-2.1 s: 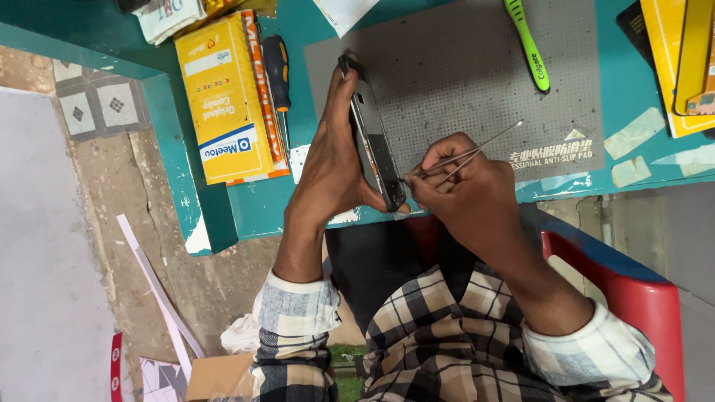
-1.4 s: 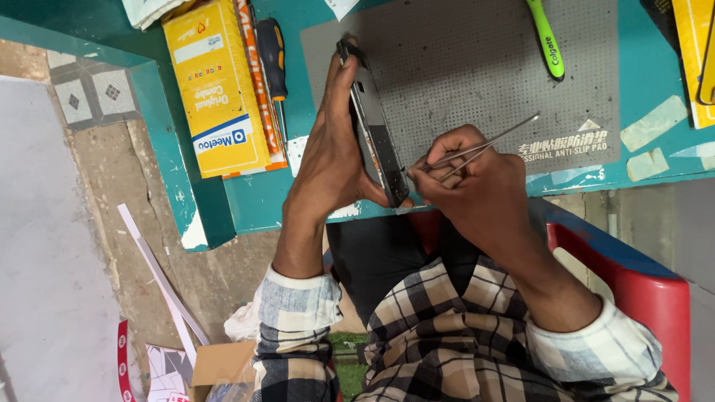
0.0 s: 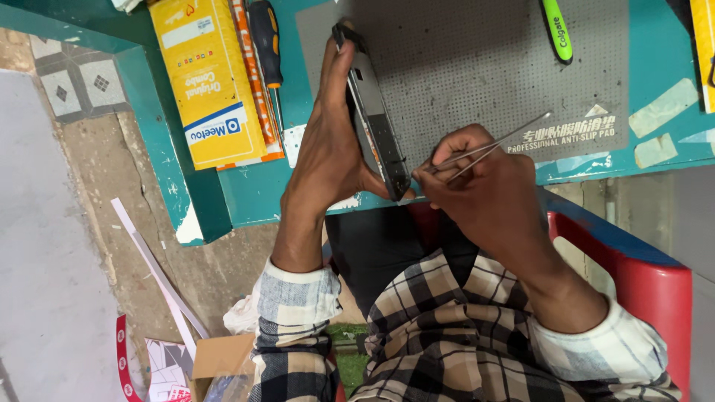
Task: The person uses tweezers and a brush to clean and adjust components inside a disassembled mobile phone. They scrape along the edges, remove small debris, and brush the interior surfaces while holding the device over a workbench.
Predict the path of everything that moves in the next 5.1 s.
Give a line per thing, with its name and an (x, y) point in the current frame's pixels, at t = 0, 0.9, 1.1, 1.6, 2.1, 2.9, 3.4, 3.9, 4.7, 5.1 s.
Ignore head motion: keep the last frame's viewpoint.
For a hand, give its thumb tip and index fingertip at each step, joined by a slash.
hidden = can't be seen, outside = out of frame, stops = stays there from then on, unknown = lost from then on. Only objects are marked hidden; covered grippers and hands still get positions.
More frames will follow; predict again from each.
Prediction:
disassembled phone frame: (373, 112) (371, 125) (372, 125) (365, 137) (374, 184) (350, 153) (346, 152) (348, 153) (353, 149) (352, 147)
metal tweezers: (486, 148) (494, 147) (491, 146) (476, 120) (454, 101) (443, 48) (436, 52) (434, 51) (426, 58) (423, 47)
left hand: (406, 190)/(342, 50) (412, 195)/(347, 72) (413, 194)/(347, 80) (414, 165)/(368, 172) (425, 215)/(360, 204) (395, 194)/(339, 169) (394, 198)/(333, 167) (396, 195)/(336, 167) (399, 190)/(352, 161) (399, 187)/(353, 159)
right hand: (420, 172)/(437, 164) (422, 173)/(439, 162) (422, 175)/(438, 167) (415, 149)/(431, 139) (399, 136)/(417, 120) (383, 101)/(398, 79) (379, 98)/(396, 77) (379, 97)/(393, 78) (380, 106)/(392, 86) (380, 101)/(390, 80)

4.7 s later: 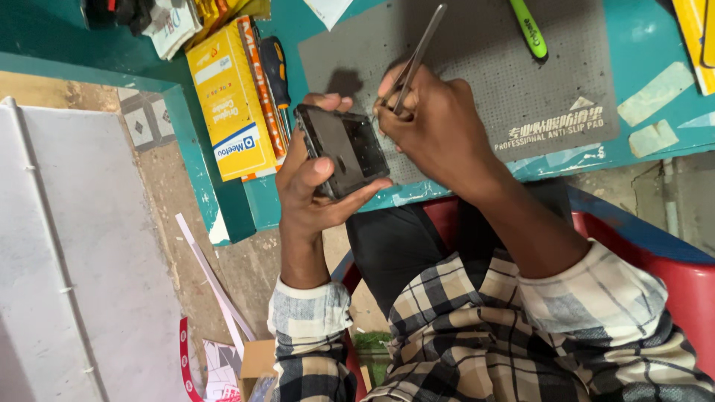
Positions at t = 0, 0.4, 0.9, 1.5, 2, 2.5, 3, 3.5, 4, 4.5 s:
disassembled phone frame: (345, 150) (344, 148) (340, 150) (339, 152) (339, 150) (306, 144) (269, 163) (240, 177) (253, 185) (250, 188)
metal tweezers: (412, 65) (410, 56) (418, 56) (403, 69) (403, 50) (443, 26) (420, 33) stops
green and black toothbrush: (520, 7) (520, 7) (520, 7) (520, 7) (520, 7) (520, 7) outside (434, 123) (370, 272) (360, 258)
left hand: (397, 188)/(334, 157) (397, 185)/(334, 156) (396, 187)/(328, 160) (398, 191)/(328, 164) (397, 187)/(324, 163) (367, 177)/(241, 137) (218, 171)/(250, 108) (193, 189)/(218, 130) (202, 207)/(257, 129) (201, 205)/(249, 135)
right hand: (379, 112)/(388, 93) (379, 108)/(386, 88) (379, 108)/(389, 93) (379, 114)/(384, 96) (378, 102)/(384, 86) (405, 77)/(419, 38) outside (614, 44)/(613, 19) (414, 238)/(376, 241) (403, 223)/(369, 222)

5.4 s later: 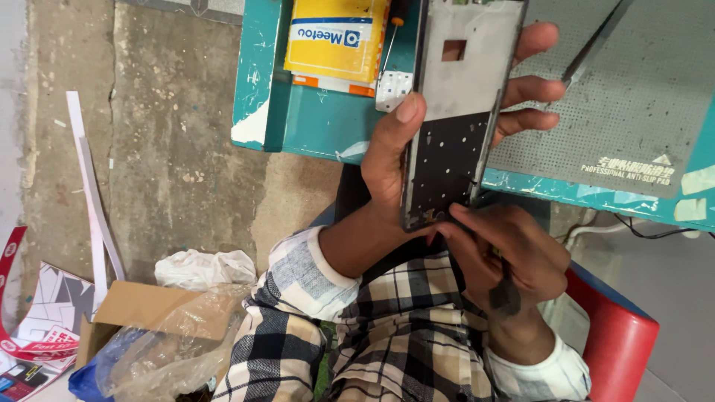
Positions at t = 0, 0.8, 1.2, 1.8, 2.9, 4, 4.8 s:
disassembled phone frame: (458, 106) (470, 111) (498, 112) (497, 108) (505, 125) (496, 120) (497, 123)
green and black toothbrush: (505, 268) (492, 284) (481, 280) (493, 256) (482, 248) (470, 289) (471, 284)
left hand: (407, 103)/(487, 44) (397, 103)/(515, 57) (473, 111)/(521, 67) (462, 105)/(524, 68) (465, 128)/(558, 100) (461, 121)/(550, 89) (453, 108)/(547, 87)
right hand: (441, 221)/(462, 206) (427, 225)/(440, 223) (435, 226)/(441, 216) (422, 224)/(444, 211) (431, 226)/(444, 217) (414, 231)/(432, 222) (421, 238)/(439, 225)

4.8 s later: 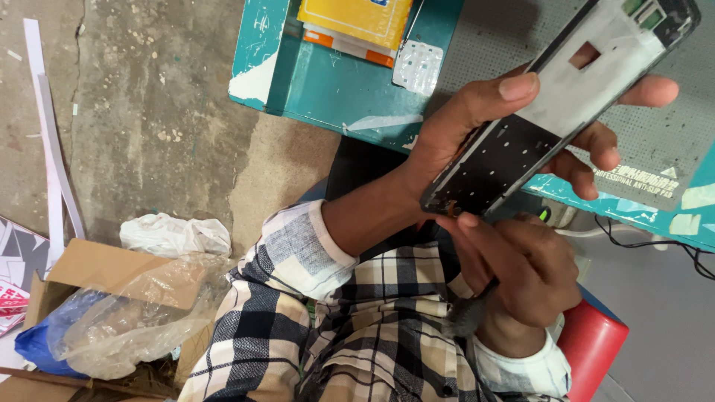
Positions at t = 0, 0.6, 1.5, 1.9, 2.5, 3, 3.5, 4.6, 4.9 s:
disassembled phone frame: (555, 112) (533, 99) outside outside outside outside outside outside outside
green and black toothbrush: (497, 279) (569, 271) outside outside outside outside outside outside outside
left hand: (514, 87)/(618, 78) (476, 90)/(603, 29) (650, 229)/(680, 142) (660, 236)/(674, 194) (649, 261)/outside (636, 251)/(700, 210) (640, 236)/(650, 204) (621, 229)/(635, 187) (614, 229)/(628, 186)
right hand: (443, 225)/(472, 214) (516, 220)/(550, 208) (701, 227)/(713, 204) (693, 238)/(714, 209) (637, 246)/(706, 243) (641, 246)/(706, 238) (634, 236)/(685, 222) (621, 227)/(682, 201) (615, 228)/(680, 193)

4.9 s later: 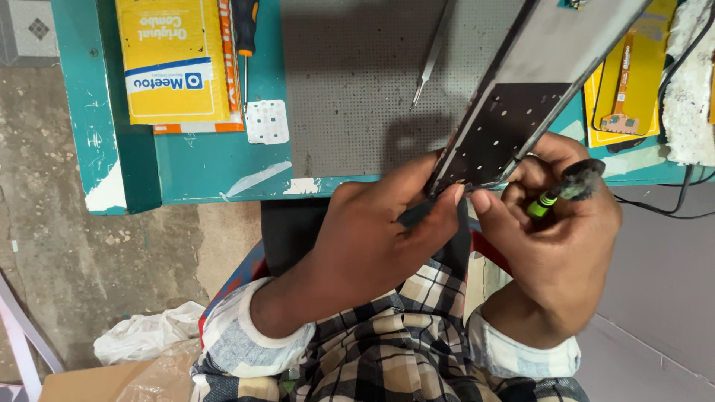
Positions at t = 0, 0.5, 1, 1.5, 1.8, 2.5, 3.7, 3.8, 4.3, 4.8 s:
disassembled phone frame: (540, 76) (547, 81) (533, 77) (614, 161) (579, 176) (415, 219) (451, 268) (449, 268) (451, 277) (447, 282)
green and black toothbrush: (550, 199) (542, 187) (543, 192) (537, 250) (495, 232) (527, 70) (519, 65) stops
left hand: (461, 205)/(460, 160) (457, 203)/(457, 159) (449, 193)/(449, 139) (449, 213)/(455, 159) (438, 191)/(451, 163) (381, 164)/(396, 141) (450, 208)/(463, 180) (450, 210)/(463, 181) (454, 220)/(467, 188) (450, 223)/(459, 194)
right hand: (481, 195)/(520, 143) (472, 187)/(518, 156) (478, 174)/(488, 140) (502, 199)/(523, 189) (459, 196)/(469, 196) (523, 58)/outside (454, 222)/(484, 192) (452, 223)/(483, 196) (465, 213)/(479, 205) (470, 222)/(482, 215)

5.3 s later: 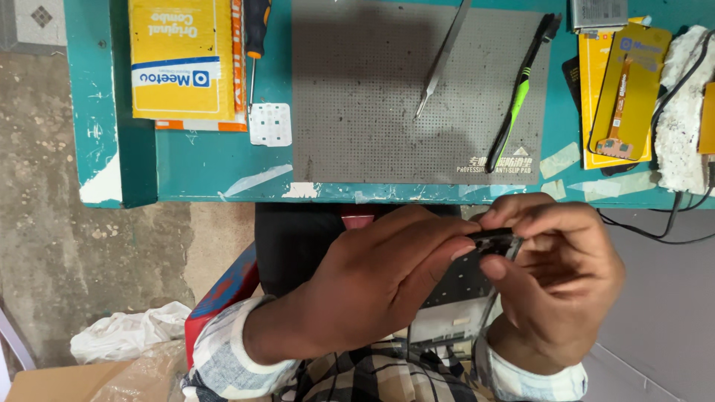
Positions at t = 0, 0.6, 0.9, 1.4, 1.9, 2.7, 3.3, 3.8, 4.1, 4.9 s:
disassembled phone frame: (458, 296) (460, 288) (459, 289) (459, 282) (459, 272) (512, 294) (512, 309) (496, 298) (490, 294) (480, 274)
left hand: (461, 258)/(470, 226) (466, 265)/(476, 225) (462, 259)/(473, 226) (471, 253)/(470, 219) (470, 243)/(465, 213) (540, 244)/(541, 211) (537, 260)/(539, 225) (526, 237)/(528, 209) (503, 226)/(503, 200) (500, 222)/(503, 193)
right hand: (485, 262)/(525, 229) (488, 252)/(499, 233) (488, 253)/(497, 232) (489, 246)/(494, 228) (487, 239)/(481, 222) (550, 237)/(552, 220) (544, 244)/(574, 239) (535, 234)/(554, 223) (512, 220)/(559, 227) (516, 221)/(523, 206)

